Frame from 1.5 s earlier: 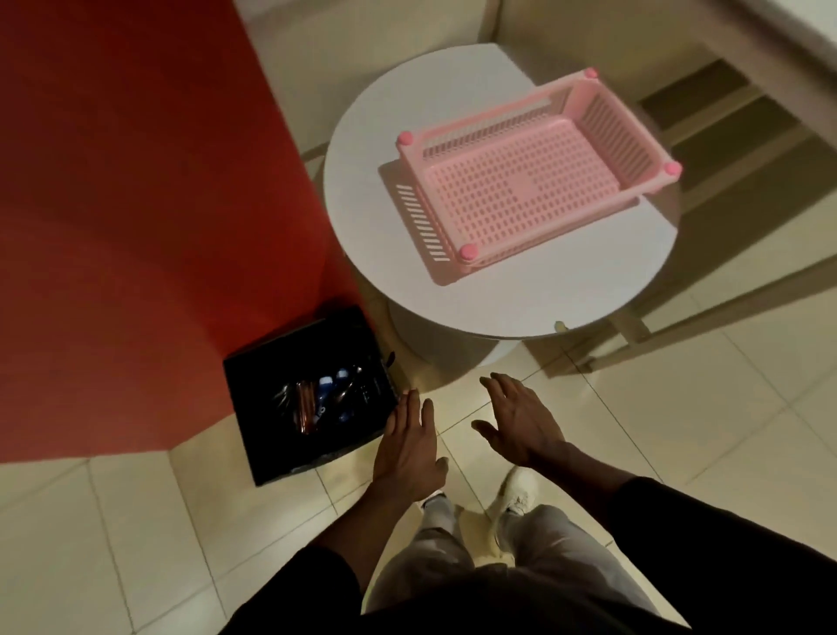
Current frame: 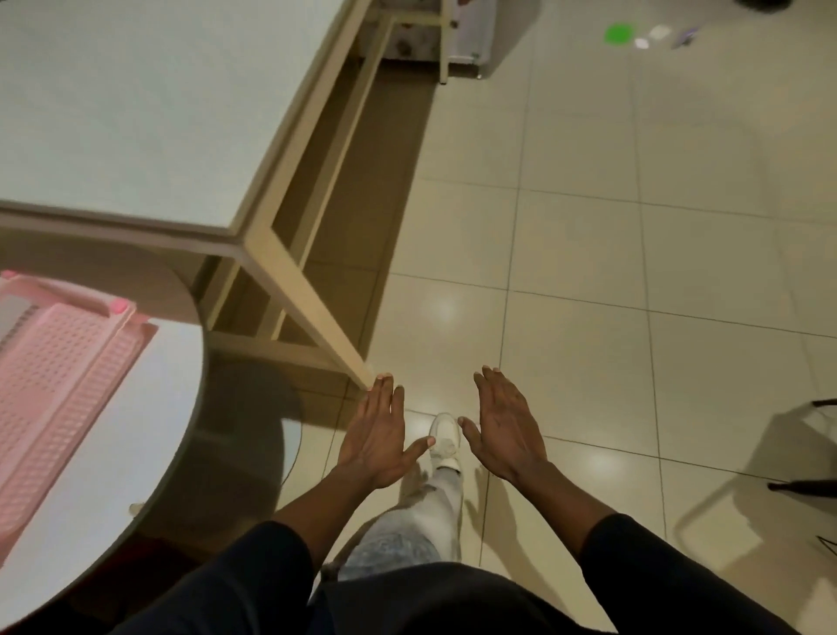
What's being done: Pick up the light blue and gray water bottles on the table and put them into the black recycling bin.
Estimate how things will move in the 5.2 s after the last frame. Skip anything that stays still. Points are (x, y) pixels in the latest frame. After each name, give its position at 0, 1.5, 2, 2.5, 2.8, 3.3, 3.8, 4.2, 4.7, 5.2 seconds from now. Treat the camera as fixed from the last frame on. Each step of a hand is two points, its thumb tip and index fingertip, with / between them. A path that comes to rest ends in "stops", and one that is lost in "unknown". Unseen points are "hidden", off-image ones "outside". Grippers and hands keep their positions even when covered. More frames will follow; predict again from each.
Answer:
left hand: (434, 432)/(397, 383) (512, 145)/(469, 135) (500, 79)/(464, 72) (484, 7)/outside outside outside outside outside outside outside
right hand: (463, 411)/(481, 369) (539, 126)/(547, 110) (516, 68)/(525, 53) outside outside outside outside outside outside outside

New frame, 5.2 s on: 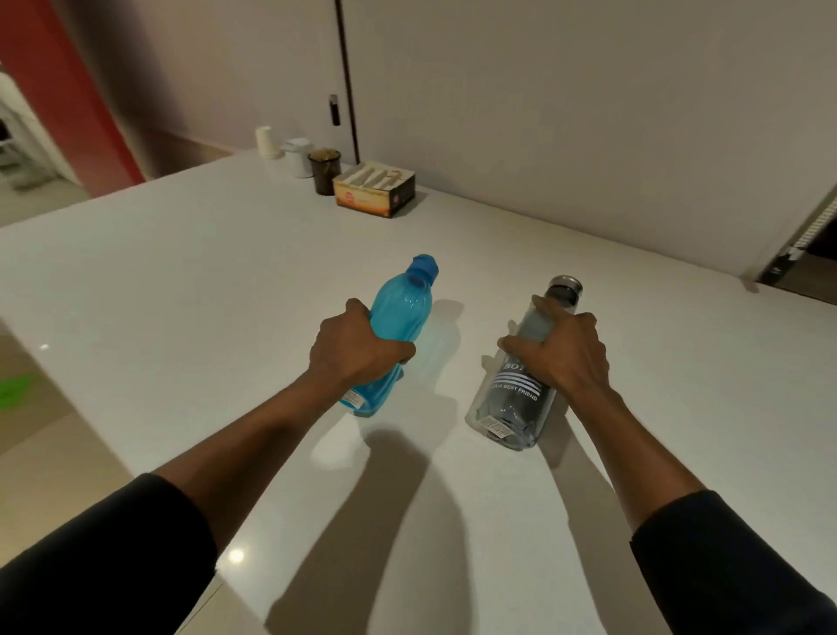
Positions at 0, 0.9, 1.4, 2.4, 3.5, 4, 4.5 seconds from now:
light blue water bottle: (391, 333) outside outside outside outside outside outside
gray water bottle: (528, 367) (121, 424) (22, 518) (26, 492) (19, 381) (33, 344) (26, 320)
left hand: (412, 349)/(369, 322) outside outside outside outside outside outside
right hand: (501, 340)/(539, 298) outside outside outside outside outside outside

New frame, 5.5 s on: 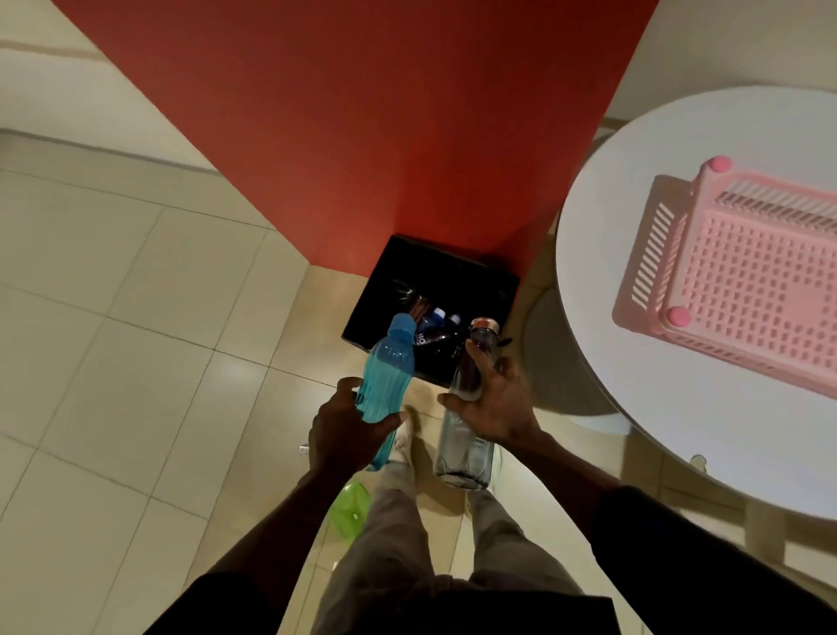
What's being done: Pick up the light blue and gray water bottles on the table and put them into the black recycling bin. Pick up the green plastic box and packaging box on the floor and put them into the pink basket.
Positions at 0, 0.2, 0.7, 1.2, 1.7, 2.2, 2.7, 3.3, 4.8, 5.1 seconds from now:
light blue water bottle: (386, 386) (395, 366) (411, 320) (420, 326) stops
gray water bottle: (471, 407) (475, 395) (472, 346) (467, 343) (467, 343) (467, 343) (467, 343) hidden hidden hidden
small dark packaging box: (305, 448) (305, 448) (305, 448) (305, 448) (305, 448) (305, 448) (305, 448) (305, 448) (305, 448) (321, 452)
left hand: (403, 412)/(359, 382) (407, 372)/(370, 349) (409, 318)/(383, 297) (412, 357)/(379, 308) (407, 392)/(375, 336) (398, 450)/(344, 405) (386, 542)/(321, 510) outside (374, 510)/(332, 524) (381, 521)/(336, 528)
right hand: (441, 396)/(472, 342) (442, 365)/(481, 320) (427, 306)/(466, 273) (434, 339)/(465, 319) (423, 386)/(450, 350) (415, 429)/(423, 377) (395, 505)/(388, 448) outside/(331, 592) (329, 476)/(311, 462) (338, 472)/(326, 461)

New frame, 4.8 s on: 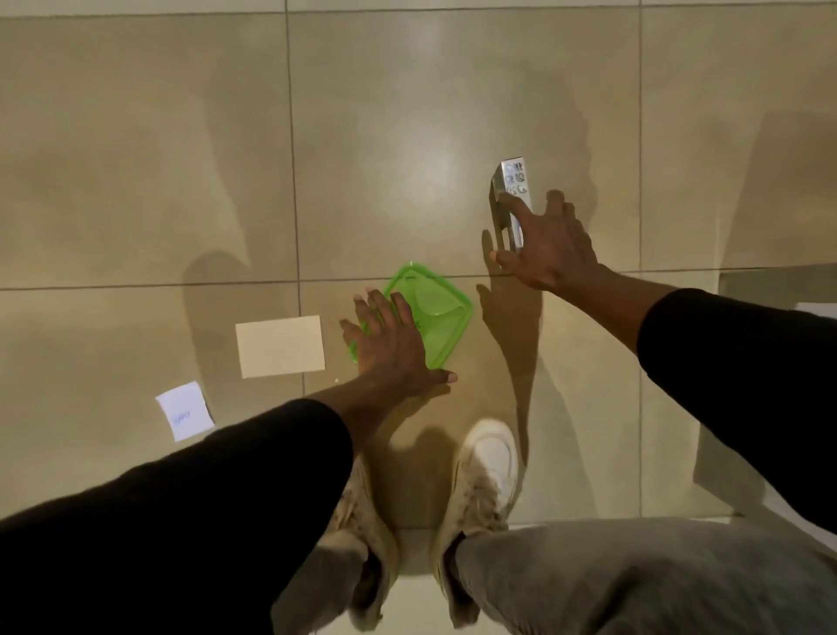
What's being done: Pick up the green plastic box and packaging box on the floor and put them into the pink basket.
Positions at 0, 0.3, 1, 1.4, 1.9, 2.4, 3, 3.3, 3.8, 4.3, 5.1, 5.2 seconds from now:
green plastic box lid: (416, 318) (402, 332) (309, 351) hidden hidden hidden hidden hidden hidden hidden hidden hidden
small dark packaging box: (511, 203) (510, 213) (774, 375) hidden hidden hidden hidden hidden hidden hidden hidden hidden
left hand: (457, 380)/(390, 296) (431, 391)/(384, 304) outside/(190, 205) unknown
right hand: (492, 258)/(505, 203) (493, 268)/(501, 233) (792, 576)/(754, 427) unknown

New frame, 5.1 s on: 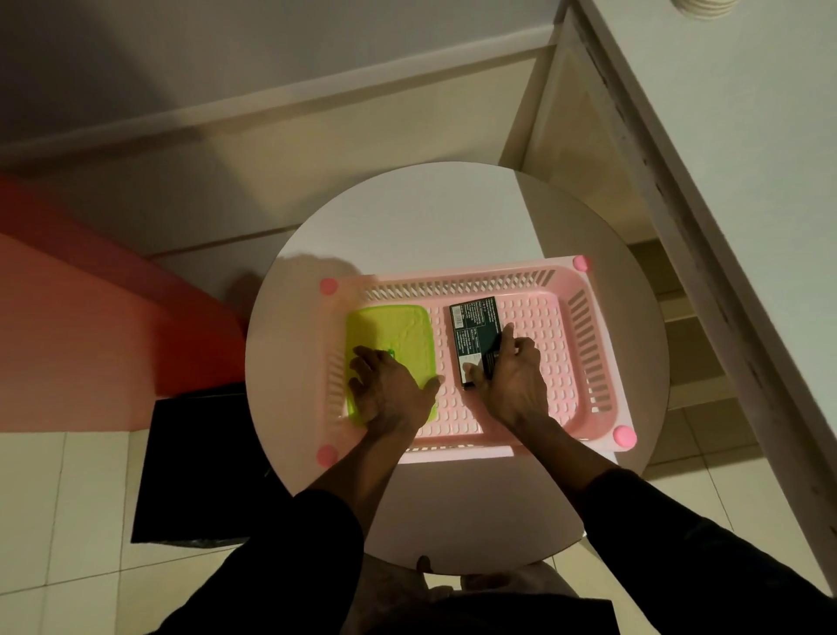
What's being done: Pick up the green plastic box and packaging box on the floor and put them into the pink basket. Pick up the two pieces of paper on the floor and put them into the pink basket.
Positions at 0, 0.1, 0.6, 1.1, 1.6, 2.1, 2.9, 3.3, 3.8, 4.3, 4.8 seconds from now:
small dark packaging box: (477, 340) (472, 339) (459, 343) (458, 332) stops
left hand: (440, 376)/(371, 355) (434, 374)/(369, 354) (418, 373)/(367, 353) (417, 377)/(372, 357) (409, 390)/(367, 359) (329, 508)/(267, 480) outside outside outside outside outside
right hand: (471, 368)/(509, 328) (462, 365)/(502, 328) (463, 397)/(481, 342) (467, 385)/(476, 332) (438, 403)/(458, 356) (357, 499)/(360, 438) outside outside outside outside outside

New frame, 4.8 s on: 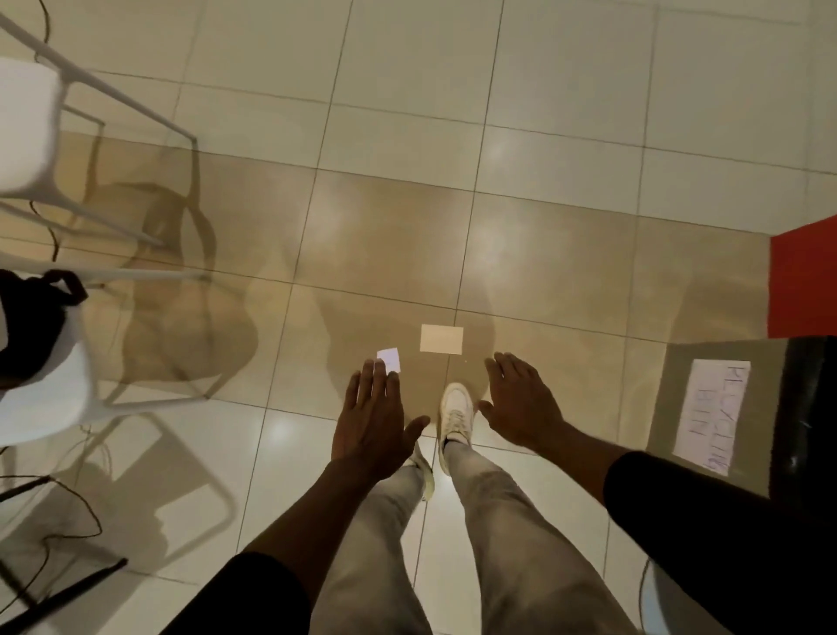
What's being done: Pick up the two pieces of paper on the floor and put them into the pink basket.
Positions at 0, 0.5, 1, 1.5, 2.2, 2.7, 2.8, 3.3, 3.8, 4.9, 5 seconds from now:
small white paper note: (388, 360) (388, 360) (388, 360) (392, 365) (406, 375) (404, 363) (414, 360) (483, 416) (677, 536) outside outside
tan paper piece: (441, 339) (441, 339) (441, 339) (438, 344) (440, 351) (460, 354) (471, 353) (568, 411) outside outside outside
left hand: (426, 411)/(389, 366) (409, 382)/(394, 355) (391, 375)/(388, 351) (392, 371)/(384, 356) (401, 367)/(398, 365) (408, 357)/(397, 352) (416, 353)/(403, 352) (487, 395)/(477, 409) (663, 513)/(638, 512) outside outside
right hand: (478, 403)/(493, 364) (448, 353)/(454, 328) (447, 351)/(446, 328) (440, 349)/(444, 331) (447, 356)/(454, 352) (473, 363)/(482, 355) (486, 364)/(494, 356) (592, 441)/(606, 430) outside outside outside

